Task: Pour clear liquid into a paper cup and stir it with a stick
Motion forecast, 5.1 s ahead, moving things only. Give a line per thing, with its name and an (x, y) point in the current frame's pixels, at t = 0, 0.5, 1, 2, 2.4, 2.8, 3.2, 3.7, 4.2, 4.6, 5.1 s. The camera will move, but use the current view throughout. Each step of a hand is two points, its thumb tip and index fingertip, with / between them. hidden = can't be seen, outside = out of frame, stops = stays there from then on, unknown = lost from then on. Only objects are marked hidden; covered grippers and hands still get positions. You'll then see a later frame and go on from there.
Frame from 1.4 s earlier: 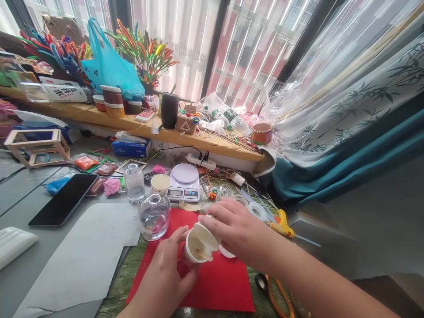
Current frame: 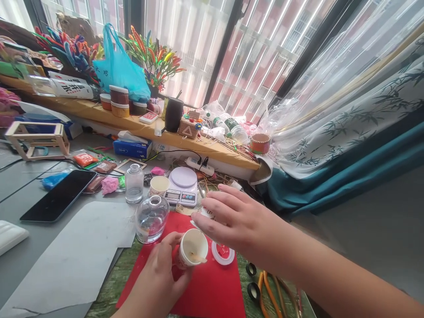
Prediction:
white paper cup with red print: (207, 221) (204, 224) (204, 237) (207, 242) stops
right hand: (214, 229)/(196, 221) (212, 235)/(194, 227) (205, 244)/(196, 238) (208, 243)/(202, 242) (207, 243)/(200, 242) (208, 244)/(201, 241) (209, 242)/(202, 240) (211, 243)/(205, 242) (212, 241)/(205, 242) (212, 240)/(202, 239) (212, 244)/(201, 239)

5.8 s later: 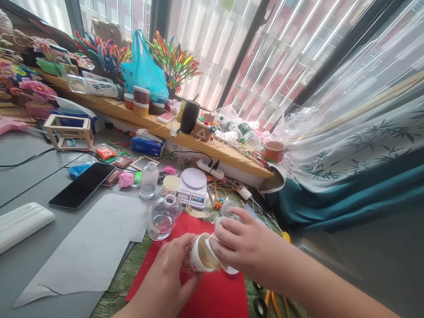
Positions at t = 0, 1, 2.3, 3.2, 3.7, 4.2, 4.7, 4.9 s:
white paper cup with red print: (221, 245) (218, 245) (221, 292) (229, 287) (228, 267) (224, 275) (221, 278) (222, 278)
paper cup with wooden stirring stick: (202, 254) (200, 251) (218, 218) (231, 231) stops
round clear glass bottle: (164, 216) (164, 216) (164, 216) (164, 216) (166, 212) (179, 231) (172, 226) (169, 224)
left hand: (190, 266)/(196, 238) (189, 263)/(194, 236) (215, 222)/(201, 197) (178, 243)/(172, 239) (175, 220)/(153, 195) (177, 244)/(169, 206) unknown
right hand: (222, 247)/(212, 243) (227, 247)/(211, 240) outside/(223, 273) (221, 305)/(232, 267) (220, 283)/(228, 251) (219, 291)/(226, 256) (216, 297)/(222, 262) (216, 296)/(223, 261)

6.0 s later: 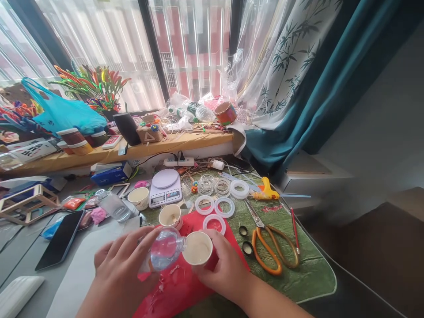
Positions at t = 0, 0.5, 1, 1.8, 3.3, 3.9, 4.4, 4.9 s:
round clear glass bottle: (164, 249) (164, 245) (163, 241) (164, 240) (164, 237) (166, 240) stops
left hand: (145, 258)/(161, 233) (145, 252)/(161, 229) (143, 248)/(161, 224) (143, 245)/(162, 222) (141, 241)/(159, 219) (148, 244)/(161, 225) (146, 245)/(162, 226) (146, 246)/(164, 224)

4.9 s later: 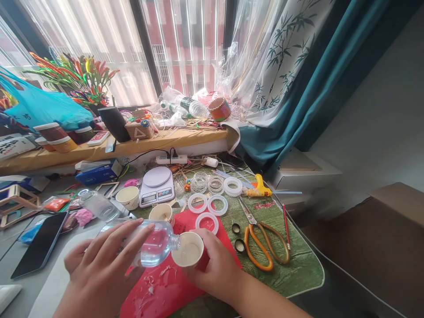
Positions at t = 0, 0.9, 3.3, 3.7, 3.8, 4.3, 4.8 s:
white paper cup with red print: (189, 251) (188, 252) (191, 251) (191, 251) (192, 250) (200, 243) (212, 230)
paper cup with wooden stirring stick: (161, 216) (161, 216) (161, 216) (161, 216) (161, 216) (161, 219) (171, 237)
round clear glass bottle: (155, 243) (155, 243) hidden (117, 234) stops
right hand: (184, 271)/(183, 241) (184, 271)/(182, 240) (187, 270)/(186, 238) (187, 269)/(188, 237) (188, 268)/(189, 236) (192, 259)/(198, 228) (203, 241)/(214, 215)

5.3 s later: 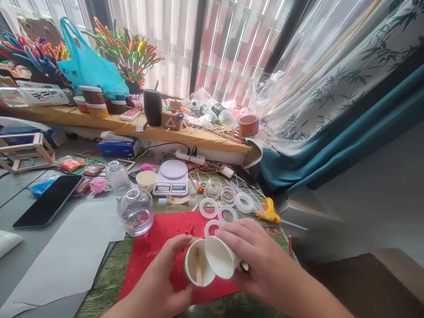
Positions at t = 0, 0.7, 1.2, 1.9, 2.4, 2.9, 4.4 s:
white paper cup with red print: (221, 257) (201, 249) (194, 252) (202, 253) (201, 248) stops
right hand: (235, 261)/(209, 237) (203, 251)/(187, 246) (198, 257)/(183, 247) (202, 260)/(193, 248) (202, 254)/(190, 240) (207, 255)/(195, 246) (207, 250)/(195, 246)

